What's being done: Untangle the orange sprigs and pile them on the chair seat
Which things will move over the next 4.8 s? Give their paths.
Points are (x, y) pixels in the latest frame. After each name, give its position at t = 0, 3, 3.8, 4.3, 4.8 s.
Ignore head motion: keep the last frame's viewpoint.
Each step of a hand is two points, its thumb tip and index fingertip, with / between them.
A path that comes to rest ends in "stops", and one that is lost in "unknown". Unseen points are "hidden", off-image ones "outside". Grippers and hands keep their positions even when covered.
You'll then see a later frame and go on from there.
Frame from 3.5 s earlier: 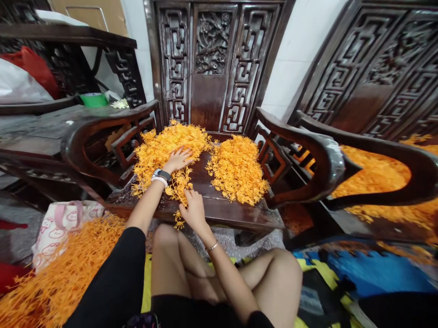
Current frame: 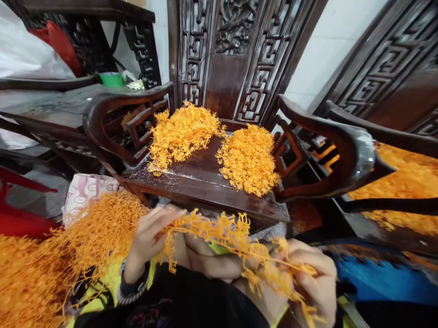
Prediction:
orange plastic flower sprig: (233, 244) (193, 234) (201, 246) (196, 241) (189, 231)
left hand: (172, 225)/(181, 211) (192, 245)/(193, 238) (208, 261)/(211, 255) (202, 245)/(202, 242) unknown
right hand: (289, 271)/(270, 259) (208, 226)/(207, 229) (230, 229)/(220, 220) (222, 231)/(225, 225) (219, 230)/(214, 239)

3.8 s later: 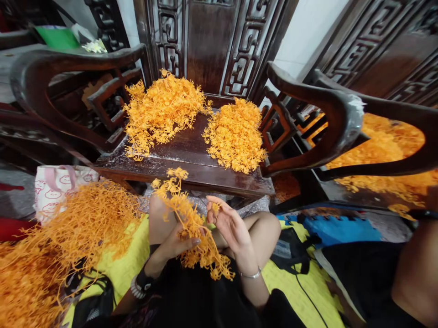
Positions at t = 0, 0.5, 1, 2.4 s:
orange plastic flower sprig: (193, 226) (187, 222) (180, 214) (198, 217)
left hand: (200, 239)/(204, 233) (194, 225)/(194, 221) unknown
right hand: (221, 207)/(210, 199) (213, 210)/(215, 204) (210, 209)/(205, 218) (237, 229)/(258, 243)

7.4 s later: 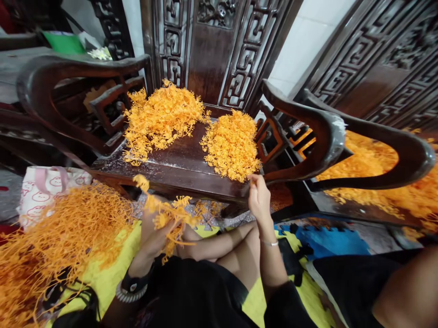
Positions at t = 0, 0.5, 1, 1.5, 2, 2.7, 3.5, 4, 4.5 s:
orange plastic flower sprig: (174, 217) (176, 218) (177, 214) (191, 214) (202, 220) (212, 235) (212, 233) (214, 246) (171, 222)
left hand: (181, 218)/(183, 223) (186, 218)/(186, 214) (165, 211)/(164, 210) (156, 208)/(163, 219) (164, 225)/(160, 213) (211, 268)/(199, 196) (209, 227)/(198, 213) (218, 237)/(211, 251) (173, 217)/(169, 227)
right hand: (253, 186)/(246, 179) (223, 190)/(219, 184) (229, 211)/(227, 225) (279, 225)/(268, 229) (301, 232)/(284, 234) (246, 229)/(233, 238) (239, 225)/(228, 231) (252, 221)/(242, 234) (252, 197)/(240, 189)

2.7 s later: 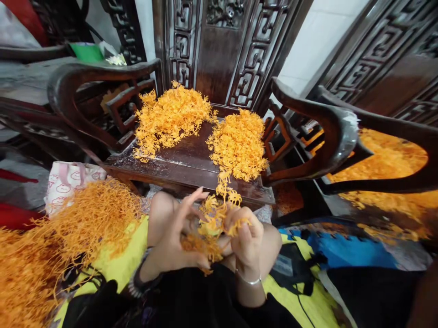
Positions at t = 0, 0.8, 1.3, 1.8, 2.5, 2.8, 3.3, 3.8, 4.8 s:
orange plastic flower sprig: (211, 226) (214, 225) (215, 238) (175, 214) (191, 213) (186, 224) (190, 230) (189, 221) (201, 231)
left hand: (208, 256)/(200, 190) (210, 220)/(201, 207) (219, 231)/(212, 245) (177, 210)/(173, 220) (201, 215)/(199, 224) (202, 222)/(199, 233) (192, 223)/(191, 230) (194, 211)/(193, 215) unknown
right hand: (244, 222)/(232, 231) (239, 218)/(228, 225) (253, 217)/(243, 229) (254, 193)/(243, 185) (221, 179)/(225, 176) (208, 198)/(219, 218) (270, 163)/(264, 177) (248, 157)/(253, 168) (225, 197)/(233, 219)

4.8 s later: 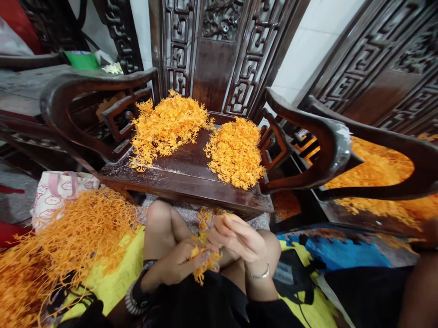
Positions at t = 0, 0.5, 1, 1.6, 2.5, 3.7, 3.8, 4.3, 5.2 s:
orange plastic flower sprig: (204, 255) (213, 267) (211, 253) (213, 238) (213, 238) (257, 223) (250, 227) (231, 274) (235, 225)
right hand: (226, 213)/(234, 234) (249, 216)/(252, 249) (346, 220)/(307, 252) (269, 196)/(263, 216) (256, 209)/(254, 232) unknown

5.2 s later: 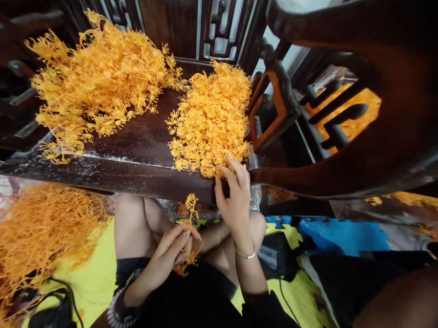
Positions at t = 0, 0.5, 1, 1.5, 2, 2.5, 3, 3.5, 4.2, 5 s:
orange plastic flower sprig: (188, 239) (192, 235) (195, 270) (187, 298) outside (140, 275) (141, 278) (146, 269) (147, 271) (147, 297)
left hand: (188, 231)/(196, 238) (198, 241)/(196, 261) (198, 266)/(186, 292) (186, 264)/(175, 287) (185, 285)/(169, 305) (137, 259)/(134, 278) (151, 241)/(149, 260) (156, 231)/(152, 249) (154, 215)/(151, 227) (126, 193)/(137, 200)
right hand: (221, 179)/(217, 165) (202, 229)/(202, 207) (232, 240)/(220, 255) (230, 230)/(218, 241) (246, 245)/(235, 275) (252, 233)/(239, 225) (219, 177)/(219, 164) (222, 175)/(219, 173) (215, 199)/(209, 192) (169, 237)/(169, 226)

